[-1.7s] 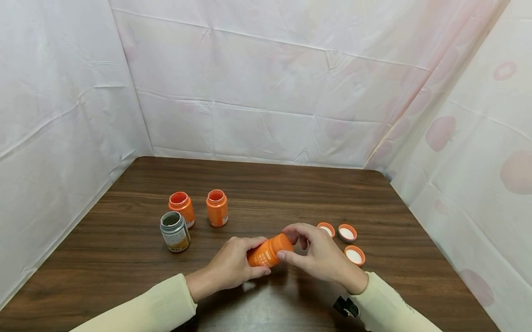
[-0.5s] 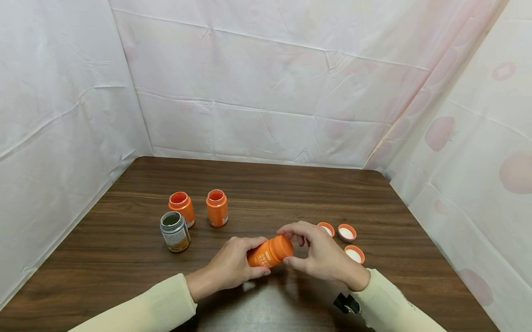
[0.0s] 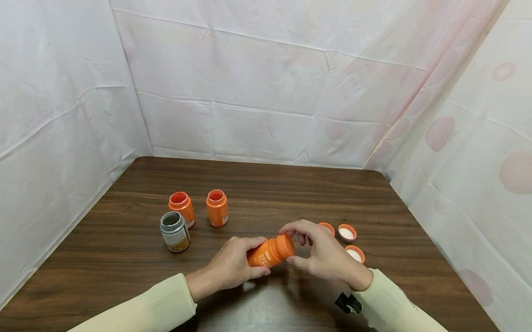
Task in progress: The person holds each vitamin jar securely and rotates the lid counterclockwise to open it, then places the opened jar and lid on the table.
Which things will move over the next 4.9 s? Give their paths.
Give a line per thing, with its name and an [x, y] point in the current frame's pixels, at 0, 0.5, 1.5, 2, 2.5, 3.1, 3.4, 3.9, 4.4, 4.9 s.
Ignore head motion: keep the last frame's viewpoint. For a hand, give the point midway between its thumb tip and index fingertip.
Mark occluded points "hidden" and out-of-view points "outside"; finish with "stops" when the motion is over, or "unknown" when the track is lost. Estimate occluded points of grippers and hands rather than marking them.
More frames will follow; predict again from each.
orange vitamin jar: [264, 254] [265, 253] [264, 252] [264, 251] [262, 249] [258, 247] [256, 244] [253, 241] [250, 239] [248, 239]
orange jar lid: [285, 245] [289, 244] [294, 243] [298, 243] [300, 243] [304, 243] [308, 243] [314, 243] [321, 246] [325, 248]
left hand: [270, 264] [270, 263] [269, 260] [268, 258] [267, 256] [262, 252] [259, 250] [256, 248] [254, 246] [251, 245]
right hand: [283, 250] [288, 250] [295, 248] [298, 249] [300, 248] [306, 248] [311, 249] [316, 248] [323, 253] [328, 254]

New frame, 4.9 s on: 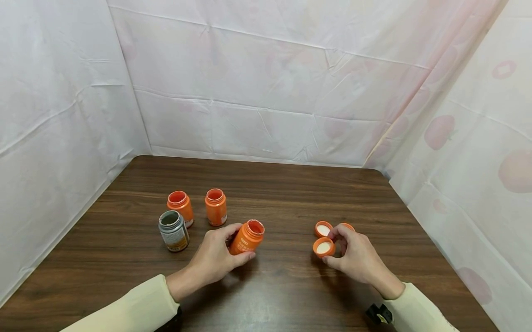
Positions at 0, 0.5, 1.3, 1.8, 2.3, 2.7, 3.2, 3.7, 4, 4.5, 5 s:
orange vitamin jar: [247, 238] [246, 238] [244, 239] [240, 237] [232, 233] [224, 230] [218, 228] [214, 228] [213, 229] stops
left hand: [250, 244] [248, 244] [247, 245] [243, 244] [234, 238] [225, 234] [218, 231] [213, 231] [211, 231] [211, 231] [211, 224]
right hand: [327, 253] [329, 252] [334, 258] [332, 253] [317, 245] [311, 244] [310, 245] [310, 247] [309, 248] [302, 251] [305, 245]

